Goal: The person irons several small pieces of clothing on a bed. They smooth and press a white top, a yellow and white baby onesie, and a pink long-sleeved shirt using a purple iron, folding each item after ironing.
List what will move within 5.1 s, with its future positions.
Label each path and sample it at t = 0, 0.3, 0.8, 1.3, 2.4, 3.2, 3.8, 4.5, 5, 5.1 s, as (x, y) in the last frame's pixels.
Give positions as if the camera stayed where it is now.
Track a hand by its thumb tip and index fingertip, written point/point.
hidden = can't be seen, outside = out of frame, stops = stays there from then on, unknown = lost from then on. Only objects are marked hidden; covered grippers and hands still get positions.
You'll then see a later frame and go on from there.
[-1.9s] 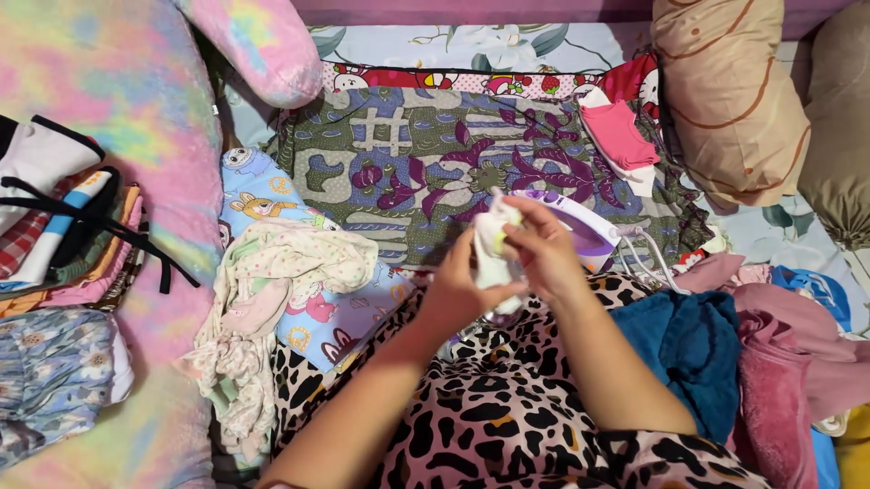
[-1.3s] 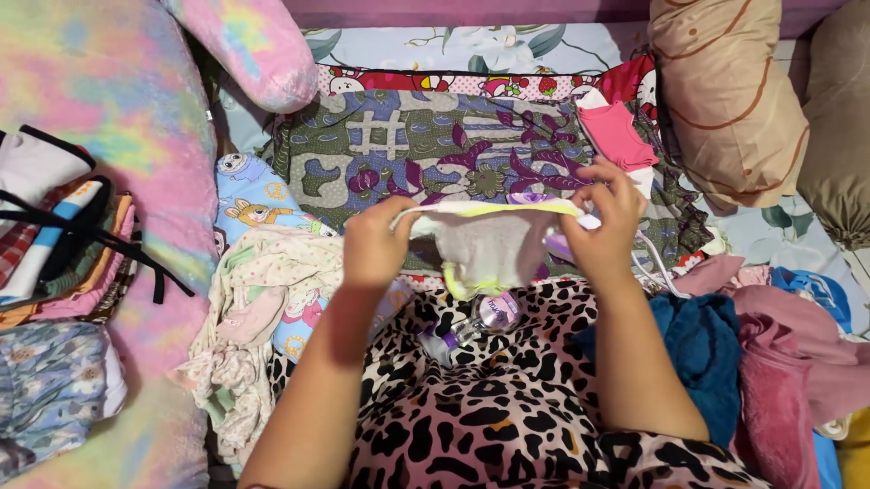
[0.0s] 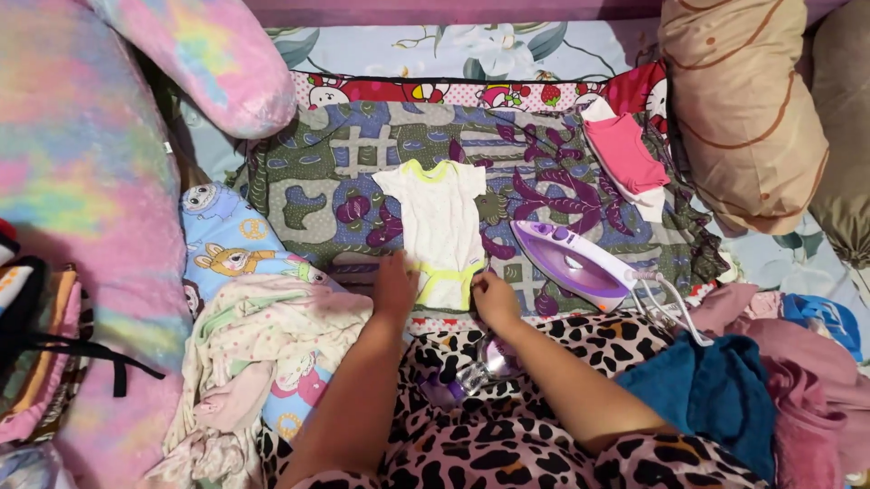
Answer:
white baby onesie with yellow trim: (440, 228) (440, 228) (440, 223) (461, 261) (440, 211) stops
clear spray bottle with purple nozzle: (476, 372) (476, 372) (476, 372) (476, 372) (476, 372) (476, 372) (486, 329) (554, 349) (547, 336) (534, 323)
left hand: (416, 272)/(404, 255) (407, 266)/(402, 270) (391, 263)/(392, 250) (382, 211)/(393, 196) (422, 272)/(401, 252) (436, 289)/(438, 288) (423, 277)/(416, 262) (390, 267)/(389, 254) (368, 203)/(363, 190) (373, 184)/(370, 173)
right hand: (473, 288)/(471, 283) (466, 272)/(482, 258) (498, 261)/(507, 243) (540, 202)/(538, 196) (463, 276)/(478, 256) (483, 324)/(466, 302) (471, 346)/(462, 295) (524, 343)/(514, 304) (520, 321)/(512, 265) (519, 314)/(517, 249)

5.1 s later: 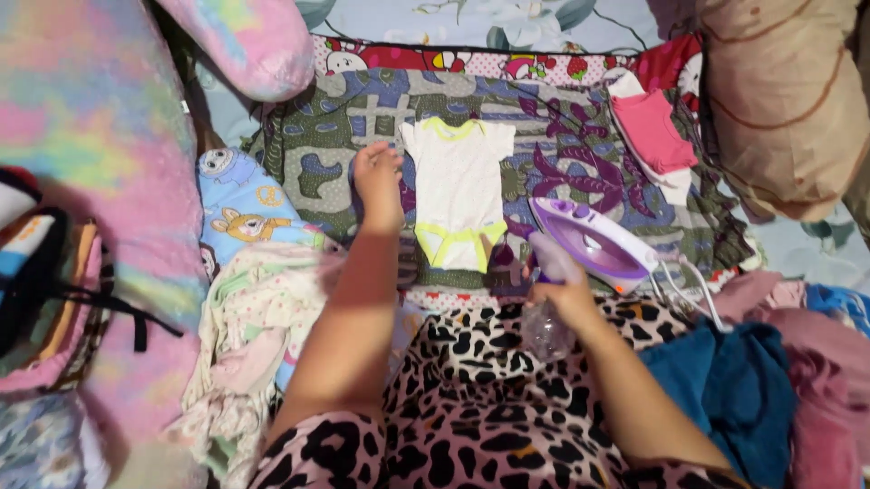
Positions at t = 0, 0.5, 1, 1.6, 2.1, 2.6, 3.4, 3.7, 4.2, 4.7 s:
purple and white iron: (595, 242) (595, 242) (595, 242) (595, 242) (582, 235) (470, 170) (525, 171) (522, 163) (539, 162) (548, 162)
clear spray bottle with purple nozzle: (548, 307) (527, 299) (525, 302) (485, 341) (503, 348) stops
left hand: (389, 158)/(385, 146) (422, 135)/(406, 135) (409, 139)/(374, 119) (419, 186)/(404, 170) (455, 270)/(459, 252) (465, 273)/(464, 250) (461, 243)/(455, 230) (460, 251)/(452, 233) stops
right hand: (534, 297)/(535, 230) (506, 263)/(504, 233) (523, 257)/(528, 231) (483, 373)/(460, 327) (575, 230)/(593, 215) (459, 168)/(477, 154) (522, 168)/(537, 159) (515, 151)/(532, 149) (548, 156)/(557, 156) (538, 124)/(539, 118)

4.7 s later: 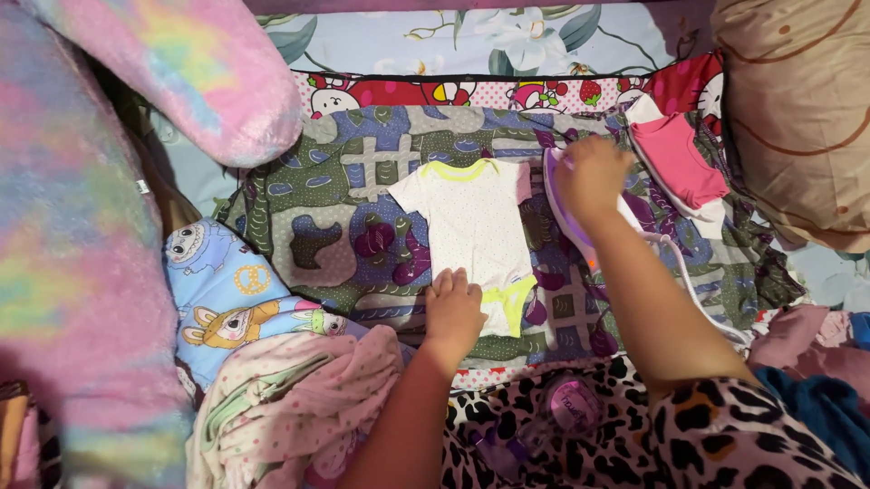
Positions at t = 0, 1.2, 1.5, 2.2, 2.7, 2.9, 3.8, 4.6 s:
purple and white iron: (578, 206) (597, 206) (581, 208) (535, 204) (527, 201) (543, 220) (460, 204) (436, 216)
right hand: (563, 164)/(565, 158) (533, 202)/(530, 205) (580, 191)/(612, 173) (519, 196)/(534, 175) (520, 191)/(533, 179) (534, 209)/(544, 193) (462, 194)/(467, 189) (432, 210)/(437, 199)

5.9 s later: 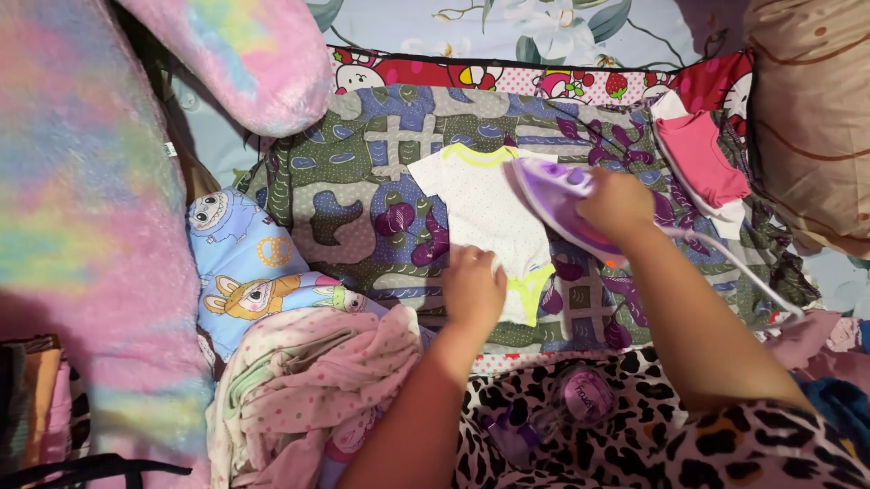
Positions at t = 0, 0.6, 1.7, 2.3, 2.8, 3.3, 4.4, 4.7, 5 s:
white baby onesie with yellow trim: (492, 228) (494, 227) (505, 230) (512, 234) stops
purple and white iron: (574, 208) (634, 216) (634, 216) (634, 216) (634, 216) (619, 213) (516, 218) (530, 253) (536, 259)
left hand: (500, 271)/(494, 261) (454, 278)/(453, 270) (455, 280)/(453, 273) (481, 281)/(473, 255) (479, 287)/(469, 252) (498, 306)/(493, 294) (472, 276)/(463, 285) (461, 243)/(459, 261) (454, 233)/(457, 255)
right hand: (581, 203)/(586, 188) (539, 257)/(546, 240) (521, 290)/(550, 266) (493, 270)/(494, 241) (619, 200)/(662, 164) (612, 218)/(625, 197) (517, 221)/(524, 206) (535, 257)/(538, 244) (541, 271)/(546, 253)

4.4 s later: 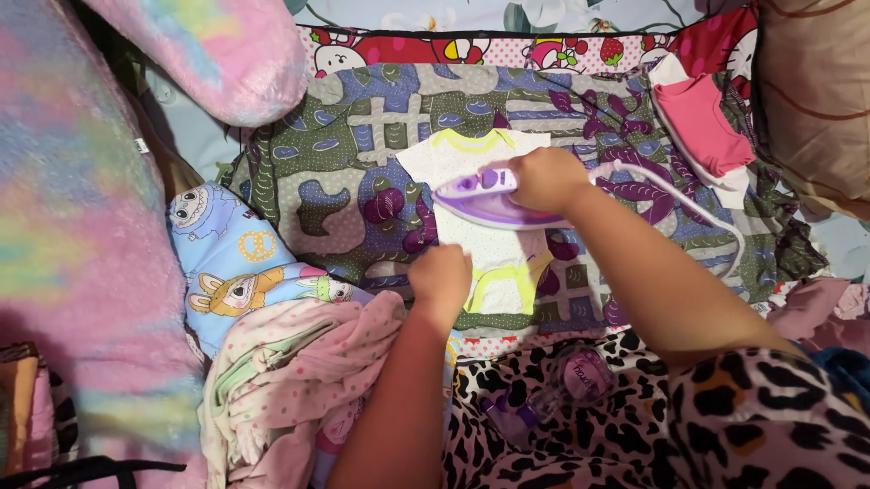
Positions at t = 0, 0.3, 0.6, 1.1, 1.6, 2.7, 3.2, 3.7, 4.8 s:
purple and white iron: (506, 198) (523, 234) (527, 240) (516, 282) (526, 295) (599, 264) (549, 290) (540, 267) (515, 186)
left hand: (467, 260)/(458, 269) (452, 226)/(451, 245) (444, 217)/(448, 239) (441, 216)/(446, 235) (422, 210)/(432, 231) (439, 258)/(431, 257) (437, 255)/(428, 252) (419, 215)/(416, 206) (470, 287)/(468, 283)
right hand: (510, 201)/(517, 185) (530, 237)/(533, 223) (536, 251)/(541, 232) (516, 287)/(514, 267) (529, 312)/(534, 292) (601, 261)/(614, 253) (553, 301)/(555, 289) (554, 277)/(559, 260) (527, 180)/(534, 174)

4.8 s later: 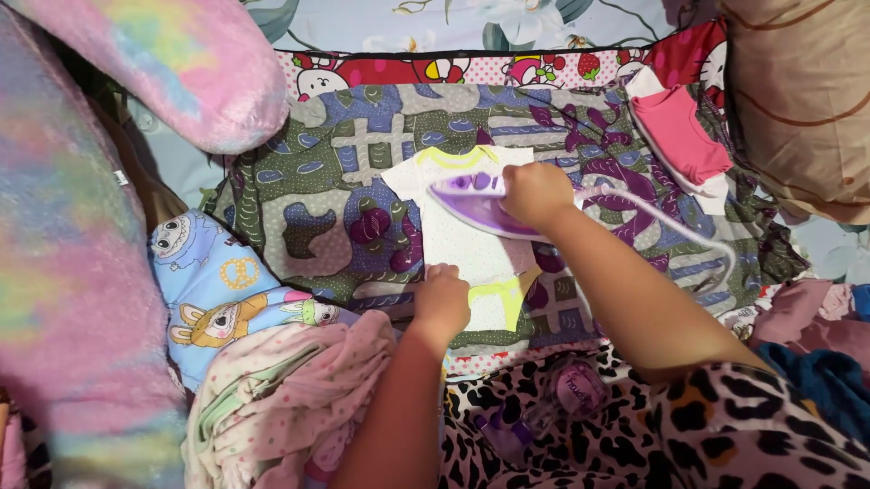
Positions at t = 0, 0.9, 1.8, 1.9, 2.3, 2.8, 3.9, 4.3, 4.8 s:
white baby onesie with yellow trim: (473, 240) (473, 240) (473, 240) (473, 240) (473, 240) (473, 240) (466, 207) stops
purple and white iron: (496, 202) (494, 222) (551, 223) (549, 202) (530, 180) (616, 216) stops
left hand: (458, 303)/(457, 299) (467, 311)/(461, 299) (465, 303)/(460, 296) (465, 302)/(460, 296) (462, 300)/(457, 298) (430, 268)/(423, 267) (454, 260)/(452, 256) (443, 263)/(443, 245) (443, 268)/(442, 265)
right hand: (509, 196)/(515, 189) (503, 226)/(509, 211) (561, 219)/(572, 207) (555, 196)/(566, 189) (545, 167)/(551, 164) (627, 215)/(652, 199) (499, 214)/(501, 208) (503, 217)/(507, 203) (512, 247)/(523, 216)

